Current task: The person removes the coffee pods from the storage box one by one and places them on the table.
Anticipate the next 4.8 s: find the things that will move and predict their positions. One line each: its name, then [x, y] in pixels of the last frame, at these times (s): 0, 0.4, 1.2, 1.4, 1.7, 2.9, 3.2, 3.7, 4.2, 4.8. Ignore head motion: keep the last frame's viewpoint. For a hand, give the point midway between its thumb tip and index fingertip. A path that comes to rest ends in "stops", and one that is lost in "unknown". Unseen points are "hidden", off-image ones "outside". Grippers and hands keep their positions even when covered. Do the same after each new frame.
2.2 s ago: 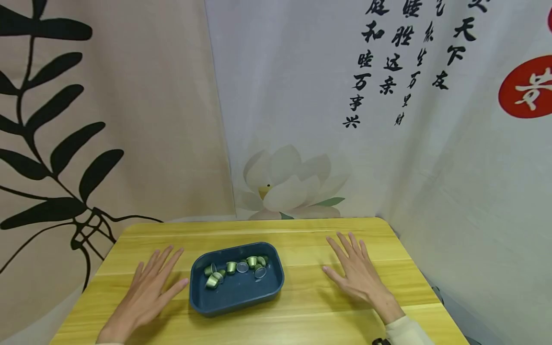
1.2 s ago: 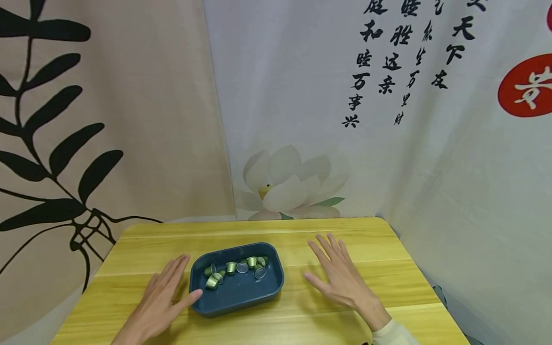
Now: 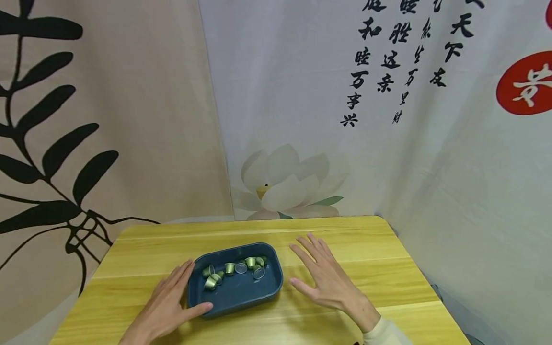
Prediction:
green coffee pod: [259, 272] [259, 272] [259, 272] [259, 272] [259, 272] [257, 272] [256, 273] [257, 276] [256, 274] [250, 263]
right hand: [284, 261] [279, 261] [253, 264] [252, 264] [251, 266] [249, 271] [250, 272] [249, 275] [247, 273] [244, 260]

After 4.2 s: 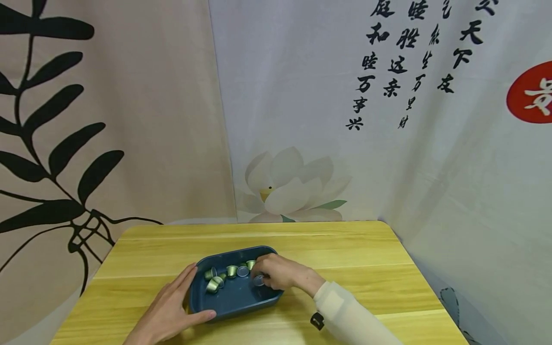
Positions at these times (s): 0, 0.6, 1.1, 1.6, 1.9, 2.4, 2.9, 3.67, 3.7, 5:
green coffee pod: [259, 280] [253, 268] [256, 264] [266, 268] [269, 266] [287, 259] [298, 262] [296, 266] stops
right hand: [250, 278] [247, 266] [249, 262] [257, 267] [261, 268] [279, 261] [290, 263] [289, 268] stops

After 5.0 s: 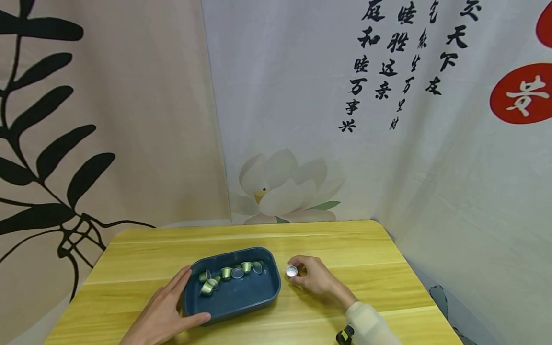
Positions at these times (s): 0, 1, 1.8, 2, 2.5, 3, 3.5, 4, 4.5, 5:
right hand: [283, 274] [286, 260] [268, 262] [263, 264] [254, 270] [251, 269] [249, 270] [248, 271] [252, 272] [255, 274]

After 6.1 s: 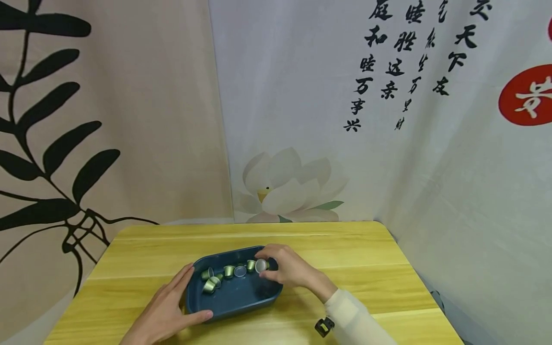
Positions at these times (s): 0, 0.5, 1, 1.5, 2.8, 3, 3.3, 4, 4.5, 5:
green coffee pod: [261, 266] [263, 266] [272, 265] [284, 264] [309, 262] [309, 263] [308, 266] stops
right hand: [252, 266] [255, 267] [263, 267] [275, 267] [300, 263] [300, 264] [300, 267] stops

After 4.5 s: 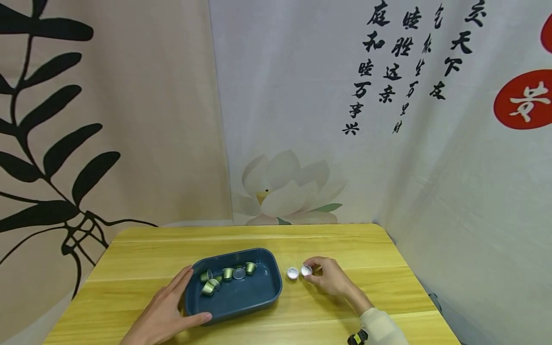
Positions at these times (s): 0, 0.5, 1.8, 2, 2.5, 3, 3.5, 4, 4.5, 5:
right hand: [298, 272] [298, 272] [298, 267] [297, 265] [293, 258] [281, 255] [265, 261] [250, 266] [243, 272] [243, 272]

